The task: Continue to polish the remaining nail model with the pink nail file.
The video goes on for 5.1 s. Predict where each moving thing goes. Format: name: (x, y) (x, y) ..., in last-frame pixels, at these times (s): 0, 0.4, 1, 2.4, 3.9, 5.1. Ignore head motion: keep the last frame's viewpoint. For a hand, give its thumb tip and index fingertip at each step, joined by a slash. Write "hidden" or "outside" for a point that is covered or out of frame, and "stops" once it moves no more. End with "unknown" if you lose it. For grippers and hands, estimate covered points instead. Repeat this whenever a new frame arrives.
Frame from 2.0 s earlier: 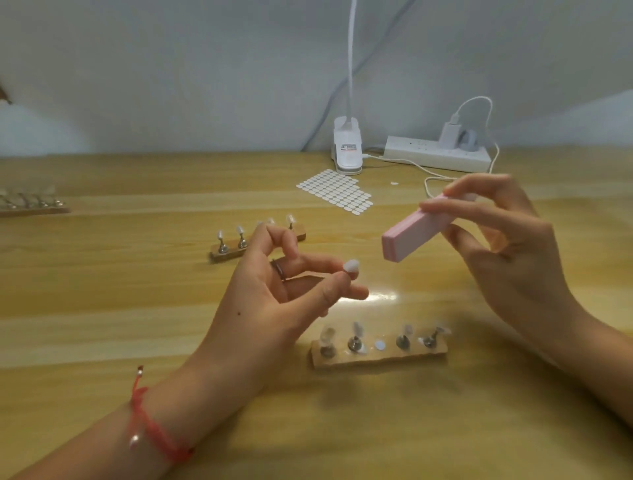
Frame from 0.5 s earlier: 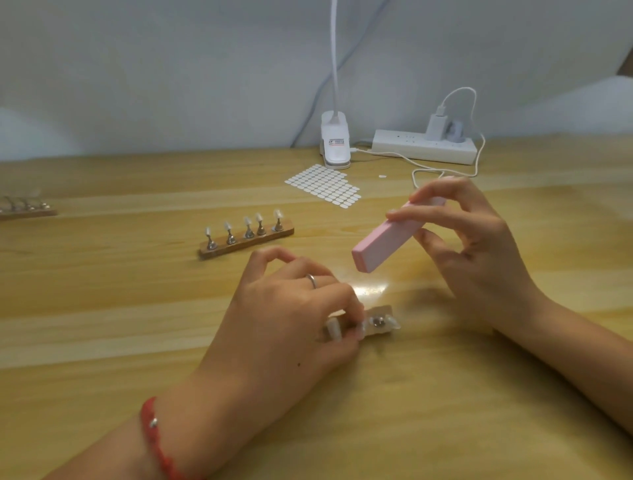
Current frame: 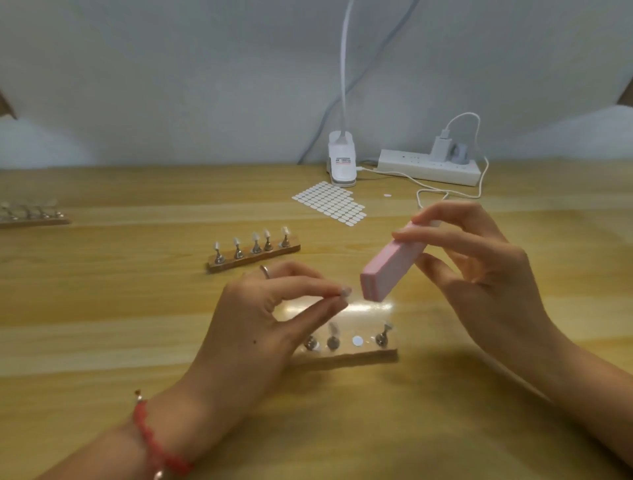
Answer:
pink nail file: (401, 258) (356, 300) (380, 262) (357, 277) (353, 288) (363, 275)
left hand: (360, 300)/(359, 284) (339, 290)/(347, 282) (339, 282)/(351, 269) (337, 282)/(349, 266) (341, 284)/(353, 267) (340, 295)/(360, 291)
right hand: (410, 262)/(392, 239) (389, 292)/(344, 285) (391, 275)/(357, 258) (376, 280)/(340, 276) (374, 286)/(339, 284) (374, 275)/(342, 276)

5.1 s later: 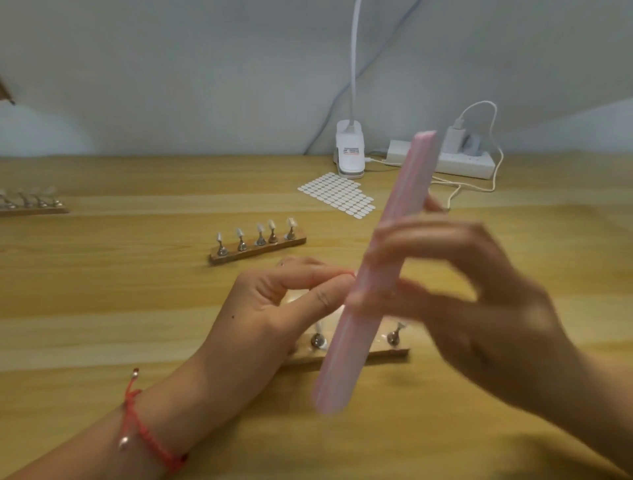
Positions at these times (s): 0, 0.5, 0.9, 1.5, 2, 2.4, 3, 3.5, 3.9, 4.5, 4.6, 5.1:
pink nail file: (380, 269) (338, 333) (377, 267) (435, 257) (443, 253) stops
nail tip on metal stand: hidden hidden hidden (343, 267) (369, 289) (370, 291) (367, 288) (372, 287) (369, 287) (371, 297) (375, 303) (393, 303)
left hand: (355, 292)/(375, 287) (347, 286)/(370, 271) (350, 289)/(369, 275) (353, 274)/(359, 260) (365, 297)/(373, 278) (368, 298)/(372, 285) (366, 292)/(372, 279) (368, 293)/(372, 276) (368, 287)/(368, 276) (369, 296)/(370, 281) (372, 300)/(378, 291) (387, 300)/(393, 276)
right hand: (392, 269)/(356, 270) (363, 304)/(320, 321) (397, 265)/(365, 247) (435, 262)/(408, 243) (368, 311)/(359, 269) (375, 316)/(358, 273) (375, 307)/(350, 267) (378, 314)/(357, 268) (383, 313)/(353, 269) (382, 324)/(360, 279) (394, 336)/(367, 278) (387, 314)/(340, 251)

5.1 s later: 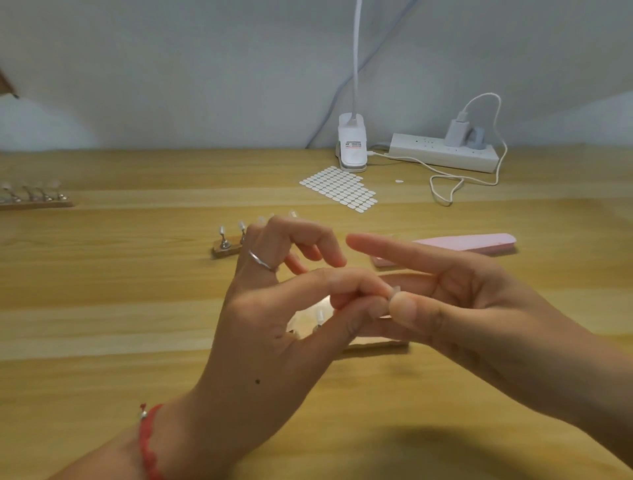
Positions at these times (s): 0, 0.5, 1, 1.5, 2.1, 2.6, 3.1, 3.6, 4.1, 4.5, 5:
pink nail file: (447, 244) (447, 244) (447, 244) (447, 213) (425, 186) (456, 168) (418, 200) (382, 235) (368, 264) (395, 227) (363, 269)
nail tip on metal stand: (393, 294) (387, 291) (370, 277) (330, 245) (340, 250) (349, 255) (345, 253) (344, 258) (344, 262) (345, 257) hidden
left hand: (387, 290)/(393, 267) (380, 297)/(392, 283) (382, 292)/(376, 281) (339, 268)/(340, 240) (360, 284)/(363, 265) (348, 270)/(358, 253) (337, 267)/(352, 257) (359, 277)/(364, 271) (348, 275)/(356, 277) (341, 265)/(367, 274) (339, 271)/(363, 281)
right hand: (387, 304)/(341, 243) (388, 301)/(347, 233) (409, 245)/(421, 142) (430, 229)/(416, 183) (403, 245)/(373, 228) (431, 212)/(412, 190) (404, 255)/(388, 229) (379, 273)/(351, 269) (381, 275)/(347, 275) (387, 261)/(368, 234) (376, 289)/(340, 283)

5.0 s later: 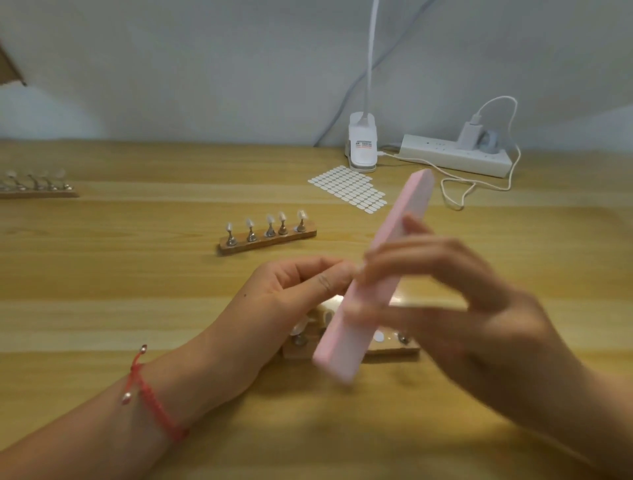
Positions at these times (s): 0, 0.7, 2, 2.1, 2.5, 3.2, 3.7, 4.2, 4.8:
pink nail file: (377, 273) (385, 277) (504, 254) (504, 254) (504, 254) (504, 254) (457, 250) (401, 252) (411, 247)
nail tip on metal stand: hidden hidden (380, 316) (380, 322) (374, 329) stops
nail tip on metal stand: (404, 338) (404, 338) (404, 338) (404, 338) (404, 338) (385, 274) (334, 246) (349, 256) (342, 271)
left hand: (353, 274)/(376, 285) (365, 284)/(378, 297) (327, 249)/(328, 245) (326, 252)/(327, 245) (326, 256)/(328, 245) (379, 300)/(367, 251) (351, 252)/(342, 254) (357, 273)/(358, 258) (359, 284)/(375, 270)
right hand: (389, 295)/(353, 286) (399, 287)/(364, 274) (377, 333)/(349, 267) (376, 338)/(347, 276) (447, 330)/(417, 276) (390, 302)/(381, 239) (457, 258)/(435, 229) (407, 271)/(373, 230) (407, 267)/(383, 249)

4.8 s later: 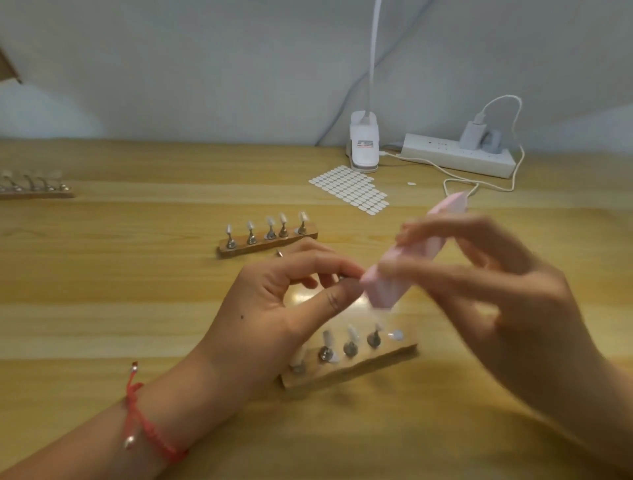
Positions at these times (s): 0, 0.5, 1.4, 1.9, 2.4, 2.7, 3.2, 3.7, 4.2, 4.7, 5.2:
pink nail file: (415, 251) (400, 264) (396, 266) (404, 254) (409, 253) (416, 254) (411, 249) (393, 263) (383, 281) (378, 286) (478, 224)
nail tip on metal stand: (345, 278) (347, 276) (355, 274) (361, 271) (367, 268) (371, 267) hidden hidden hidden hidden (351, 252)
left hand: (363, 291)/(379, 276) (363, 290)/(377, 276) (371, 300)/(381, 277) (383, 310)/(380, 278) (383, 319)/(379, 279) (378, 279)/(381, 260) (377, 293)/(377, 283) (381, 302)/(383, 277) (367, 289)/(382, 280) (369, 290)/(379, 274) (351, 269)/(357, 253)
right hand: (412, 272)/(387, 255) (396, 292)/(367, 269) (399, 283)/(356, 279) (391, 288)/(349, 289) (400, 281)/(360, 268) (411, 272)/(382, 254) (394, 283)/(361, 284) (388, 293)/(349, 288) (386, 306)/(346, 308) (393, 299)/(344, 311) (454, 248)/(427, 217)

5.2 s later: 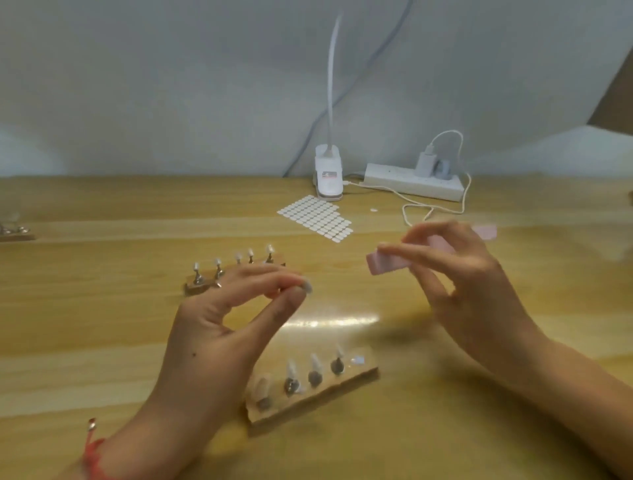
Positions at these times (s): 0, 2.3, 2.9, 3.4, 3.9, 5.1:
pink nail file: (431, 247) (440, 290) (440, 290) (440, 290) (370, 349) (409, 285)
wooden nail tip holder: (228, 276) (228, 276) (228, 276) (228, 276) (239, 274) (340, 377)
nail tip on metal stand: (198, 275) (198, 275) (198, 275) (198, 275) (200, 275) (298, 363)

